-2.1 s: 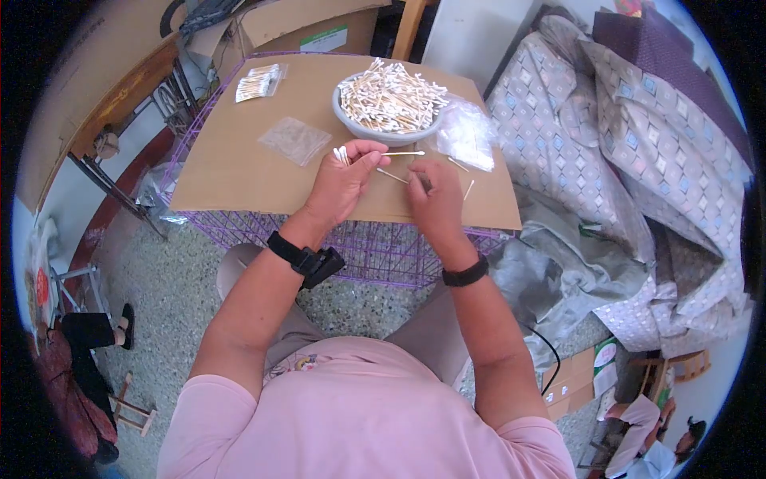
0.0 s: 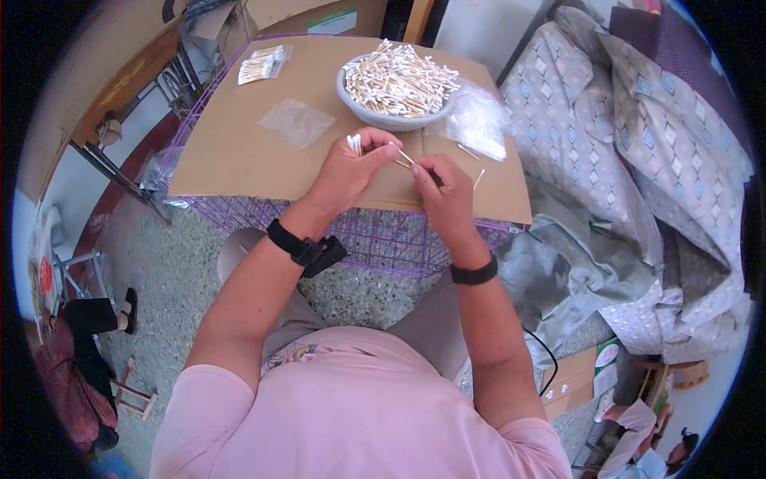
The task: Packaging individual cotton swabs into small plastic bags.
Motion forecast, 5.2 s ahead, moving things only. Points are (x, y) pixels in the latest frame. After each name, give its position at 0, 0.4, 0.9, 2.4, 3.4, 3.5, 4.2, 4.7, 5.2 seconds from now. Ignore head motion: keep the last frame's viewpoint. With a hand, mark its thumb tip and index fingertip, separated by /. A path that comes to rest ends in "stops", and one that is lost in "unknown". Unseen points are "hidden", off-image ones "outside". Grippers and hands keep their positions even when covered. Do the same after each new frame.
small bunch of cotton swabs: (354, 145) (362, 150) (365, 150) (363, 150) (366, 152) (366, 153) (359, 150) (325, 149) (327, 145)
wooden cotton swab: (406, 157) (405, 157) (413, 159) (411, 159) (411, 161) (410, 161) (402, 161) (345, 138) (341, 140)
left hand: (393, 145)/(396, 147) (402, 155)/(405, 154) (400, 158)/(404, 158) (399, 154)/(399, 158) (404, 160)/(404, 160) (403, 160)/(404, 160) (401, 157)/(404, 157) (339, 118)/(354, 131) (356, 136)/(368, 138)

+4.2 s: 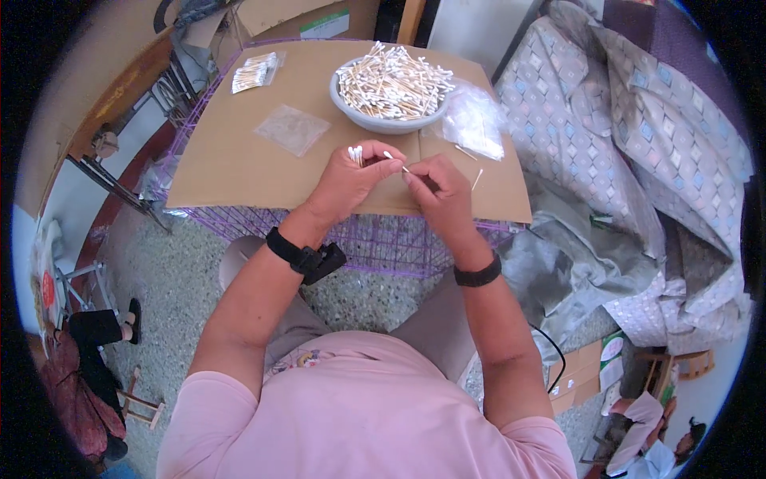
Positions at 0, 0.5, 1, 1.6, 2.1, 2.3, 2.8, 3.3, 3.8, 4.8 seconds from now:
small bunch of cotton swabs: (356, 156) (322, 156) (324, 152) (320, 218) (298, 262) (279, 275) (257, 279) (338, 269) (348, 249) (336, 250)
wooden cotton swab: (400, 165) (342, 144) (337, 147) (331, 217) (309, 259) (289, 272) (267, 277) hidden hidden hidden
wooden cotton swab: (403, 170) (400, 168) (395, 163) (366, 227) (360, 265) (336, 272) (309, 275) (398, 276) (392, 270) (357, 252)
left hand: (399, 162)/(401, 161) (334, 125)/(350, 138) (352, 142)/(365, 144) (366, 222)/(373, 225) (348, 262)/(357, 257) (325, 276)/(336, 268) (295, 280)/(310, 275) (378, 288)/(375, 288) (393, 257)/(396, 265) (358, 238)/(365, 264)
right hand: (410, 179)/(413, 175) (421, 178)/(422, 171) (413, 180)/(419, 178) (372, 238)/(375, 233) (371, 278)/(375, 274) (348, 282)/(353, 279) (316, 276)/(318, 272) (391, 287)/(391, 284) (394, 281)/(395, 282) (398, 241)/(393, 219)

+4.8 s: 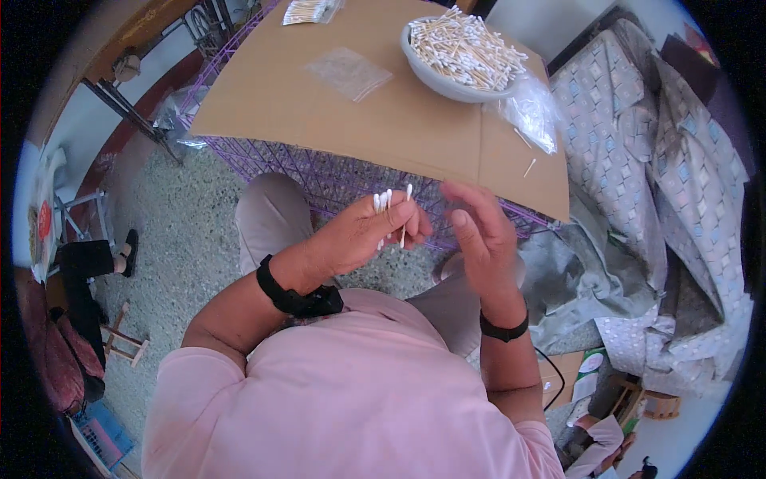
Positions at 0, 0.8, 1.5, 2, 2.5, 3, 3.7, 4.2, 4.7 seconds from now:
small bunch of cotton swabs: (383, 210) (359, 224) (341, 235) (333, 231) (392, 206) (423, 147) (423, 136) (404, 127) (397, 136)
small clear plastic bag: (348, 73) (348, 73) (348, 73) (348, 73) (348, 73) (348, 73) (366, 82) (379, 122) (379, 114)
left hand: (412, 202)/(411, 230) (399, 289)/(384, 283) (369, 253)/(361, 250) (331, 241)/(341, 258) (381, 207)/(386, 226) (357, 115)/(357, 105) (359, 88)/(353, 83) (378, 132)/(376, 128) (377, 131)/(376, 116)
right hand: (451, 213)/(450, 189) (361, 280)/(345, 223) (333, 243)/(321, 229) (355, 224)/(355, 215) (400, 207)/(398, 201) (445, 162)/(442, 154) (444, 143)/(441, 140) (426, 138)/(425, 130) (418, 147)/(418, 137)

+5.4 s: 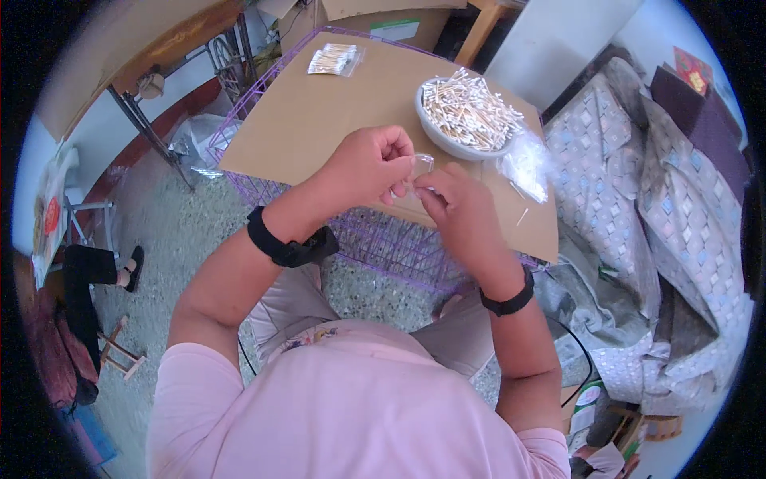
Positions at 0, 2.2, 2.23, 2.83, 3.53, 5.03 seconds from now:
small bunch of cotton swabs: (413, 187) (400, 182) (401, 181) (348, 147) hidden (340, 143)
small clear plastic bag: (415, 171) (414, 165) (416, 164) (354, 134) hidden (339, 135)
left hand: (412, 164)/(408, 166) (427, 155)/(425, 159) (427, 156)/(424, 159) (371, 119)/(360, 124) (462, 195)/(500, 183) outside
right hand: (425, 195)/(425, 188) (443, 197)/(431, 175) (441, 199)/(428, 177) (486, 212)/(484, 200) (468, 216)/(469, 211) (517, 188)/(513, 179)

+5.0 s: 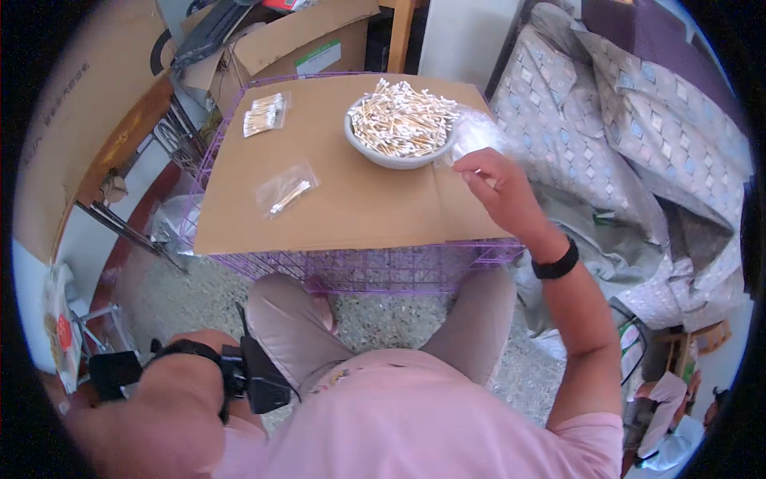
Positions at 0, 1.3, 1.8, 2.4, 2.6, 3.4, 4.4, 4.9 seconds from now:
wooden cotton swab: hidden hidden (407, 142) (420, 196) (410, 199) (408, 201) (411, 202) (416, 205)
left hand: outside (399, 202)/(398, 200) (399, 202)/(398, 199) (395, 202)/(397, 195) (390, 197)/(391, 191) (392, 201)/(396, 195) stops
right hand: (468, 178)/(461, 171) (407, 155)/(404, 154) (417, 147)/(417, 142) (435, 196)/(439, 193) (428, 205)/(430, 204) (421, 207)/(422, 206) (427, 205)/(429, 202) (428, 207)/(430, 204)

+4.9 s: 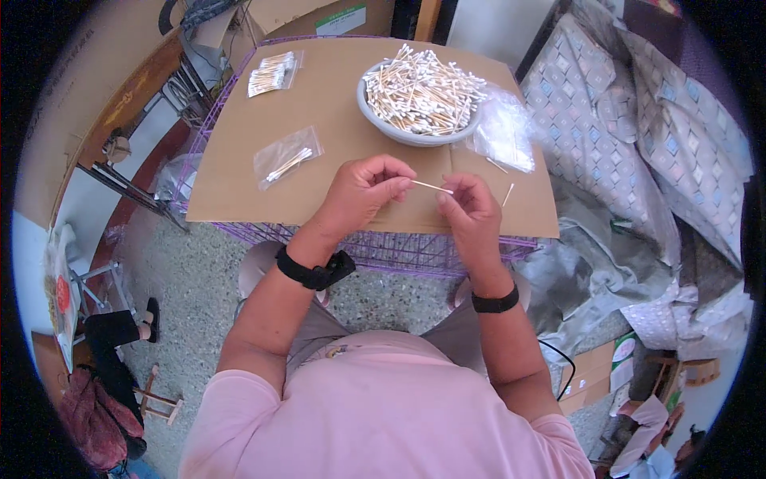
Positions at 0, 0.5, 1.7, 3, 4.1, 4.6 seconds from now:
wooden cotton swab: (431, 186) (436, 195) (421, 194) (429, 192) (420, 182) (416, 180)
left hand: (407, 183)/(410, 177) (425, 203)/(423, 191) (412, 202)/(410, 196) (416, 188)/(416, 183) (411, 166)/(408, 168) (412, 166)/(407, 166)
right hand: (445, 189)/(447, 187) (441, 193)/(445, 188) (429, 194)/(432, 189) (433, 180)/(434, 181) outside unknown

